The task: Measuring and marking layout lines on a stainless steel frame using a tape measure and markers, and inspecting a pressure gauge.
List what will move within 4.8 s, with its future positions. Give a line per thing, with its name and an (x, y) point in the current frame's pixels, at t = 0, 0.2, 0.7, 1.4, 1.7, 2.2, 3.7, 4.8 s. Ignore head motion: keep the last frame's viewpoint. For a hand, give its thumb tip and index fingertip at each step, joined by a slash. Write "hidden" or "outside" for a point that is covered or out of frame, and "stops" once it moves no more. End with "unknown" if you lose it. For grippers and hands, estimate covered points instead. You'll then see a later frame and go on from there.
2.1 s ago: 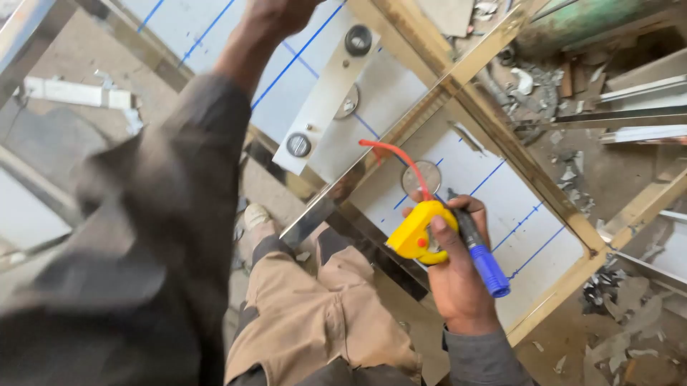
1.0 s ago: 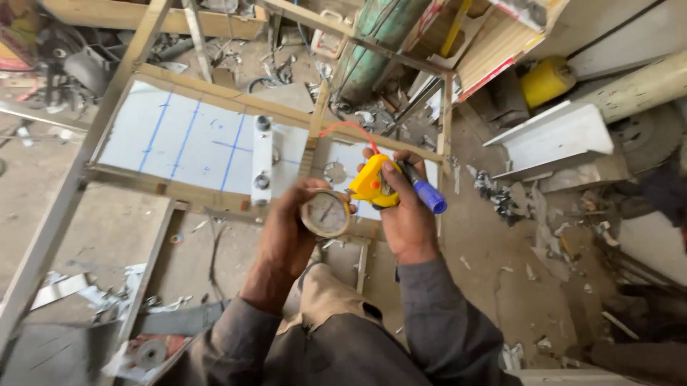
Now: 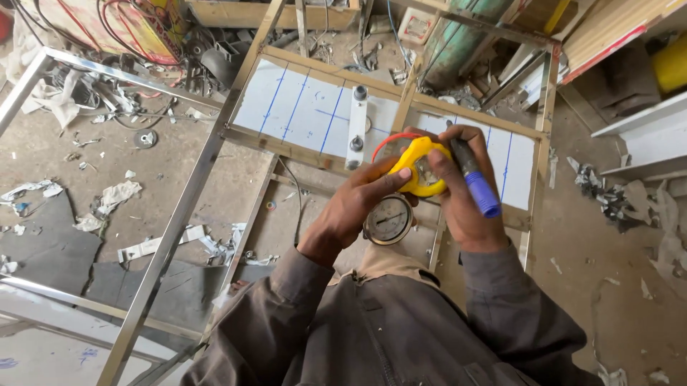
yellow tape measure with red strap: (421, 167) (435, 173) outside outside outside (540, 285) (317, 94) outside
blue-capped marker: (473, 177) (506, 195) outside outside outside (597, 324) (395, 95) outside
round metal pressure gauge: (388, 218) (397, 223) (613, 332) outside outside (491, 346) (315, 152) (585, 17)
left hand: (418, 170)/(427, 168) (426, 177)/(433, 170) (684, 305)/(669, 314) outside outside (526, 305)/(528, 299) (315, 102)/(334, 102) outside
right hand: (431, 144)/(443, 131) (481, 165)/(474, 157) outside outside outside (547, 296)/(582, 271) (369, 81)/(370, 68) outside

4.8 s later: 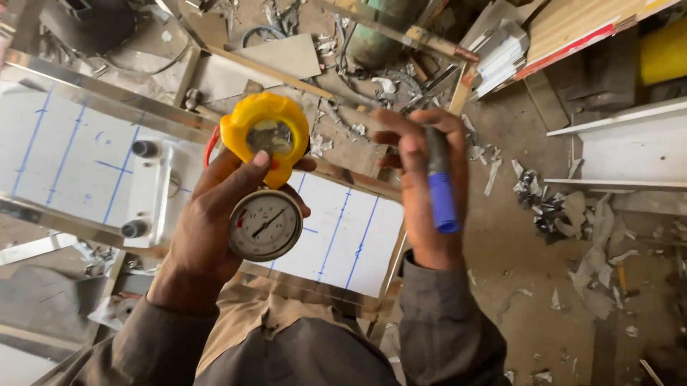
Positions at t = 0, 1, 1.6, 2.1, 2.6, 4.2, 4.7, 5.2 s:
yellow tape measure with red strap: (265, 135) outside hidden hidden outside outside (90, 385) (80, 376)
blue-capped marker: (439, 179) hidden hidden hidden outside (87, 379) (80, 372) (74, 364)
round metal pressure gauge: (264, 225) (179, 296) outside outside outside (138, 337) (138, 315) (108, 323)
left hand: (263, 158)/(289, 143) (127, 345)/outside unknown

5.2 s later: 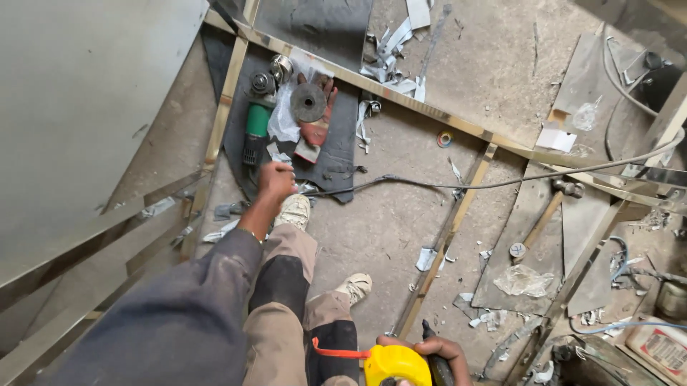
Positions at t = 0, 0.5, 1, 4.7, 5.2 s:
blue-capped marker: outside outside outside (579, 94) outside
small white cardboard box: (555, 138) (555, 138) (555, 138) (554, 125) (535, 31)
clear plastic bag: (585, 115) (585, 115) hidden (593, 110) outside
left hand: (293, 175)/(291, 169) (398, 201)/(399, 201) outside unknown

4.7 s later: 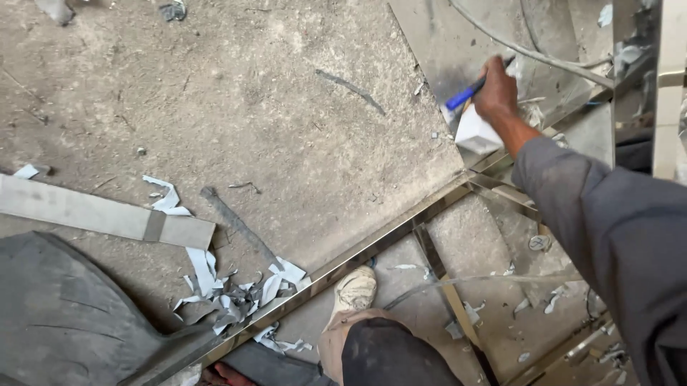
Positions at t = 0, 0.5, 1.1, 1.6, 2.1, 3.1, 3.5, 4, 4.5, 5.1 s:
blue-capped marker: (476, 86) (314, 193) hidden hidden hidden outside outside outside hidden hidden
small white cardboard box: (477, 131) (334, 222) hidden hidden hidden outside outside outside outside hidden
clear plastic bag: (513, 69) (289, 162) hidden hidden hidden outside outside outside hidden hidden
right hand: (482, 97)/(487, 82) (300, 196)/(296, 174) unknown

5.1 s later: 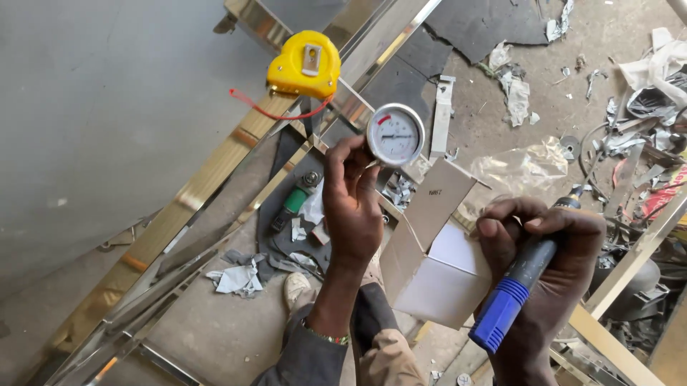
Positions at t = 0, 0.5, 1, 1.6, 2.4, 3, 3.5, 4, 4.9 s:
blue-capped marker: (523, 276) (539, 232) (535, 168) (541, 70) (463, 66) (465, 100) (478, 139) (485, 236) outside
round metal pressure gauge: (394, 135) (453, 122) (482, 107) (497, 111) hidden (487, 88) (489, 99) (612, 233) outside
small white cardboard box: (435, 263) (466, 224) (462, 176) (444, 78) (388, 73) (394, 74) (408, 76) (431, 128) outside
clear plastic bag: (521, 172) (540, 144) (510, 113) (508, 19) (451, 10) (462, 35) hidden hidden hidden
left hand: (371, 169)/(363, 141) (382, 169)/(379, 137) (386, 159)/(383, 146) (383, 160)/(384, 152) (416, 155)/(392, 127) (411, 115)/(357, 97) (384, 132)/(354, 105) (416, 198)/(382, 140) outside
right hand: (484, 225)/(539, 229) (509, 185)/(555, 187) (498, 131)/(528, 128) (509, 42)/(520, 38) (437, 32)/(464, 27) (444, 60)/(468, 55) (458, 84)/(472, 86) (486, 165)/(511, 144) outside

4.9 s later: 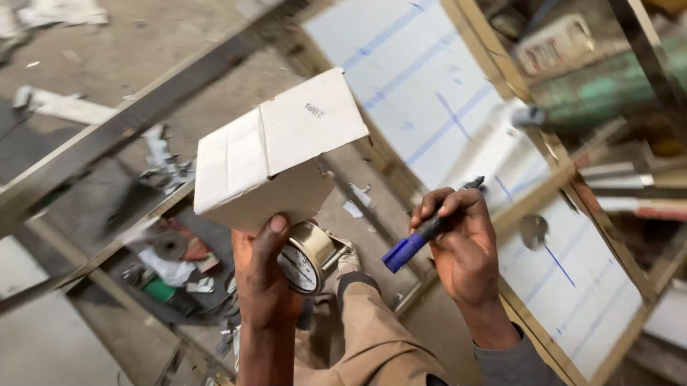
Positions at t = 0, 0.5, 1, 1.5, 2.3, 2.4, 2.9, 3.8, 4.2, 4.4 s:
blue-capped marker: (429, 227) (554, 253) (544, 244) stops
round metal pressure gauge: (307, 258) (501, 250) (485, 311) (559, 374) outside outside outside outside outside outside
small white cardboard box: (268, 161) (538, 175) (508, 245) (603, 329) outside outside outside outside outside outside
left hand: (276, 223)/(264, 187) (511, 221)/(472, 192) (489, 288)/(450, 253) (574, 347)/(528, 314) outside outside outside outside outside outside/(570, 369)
right hand: (434, 235)/(445, 217) (563, 237)/(554, 227) (563, 239)/(567, 227) (606, 287)/(601, 276) outside outside outside outside outside outside

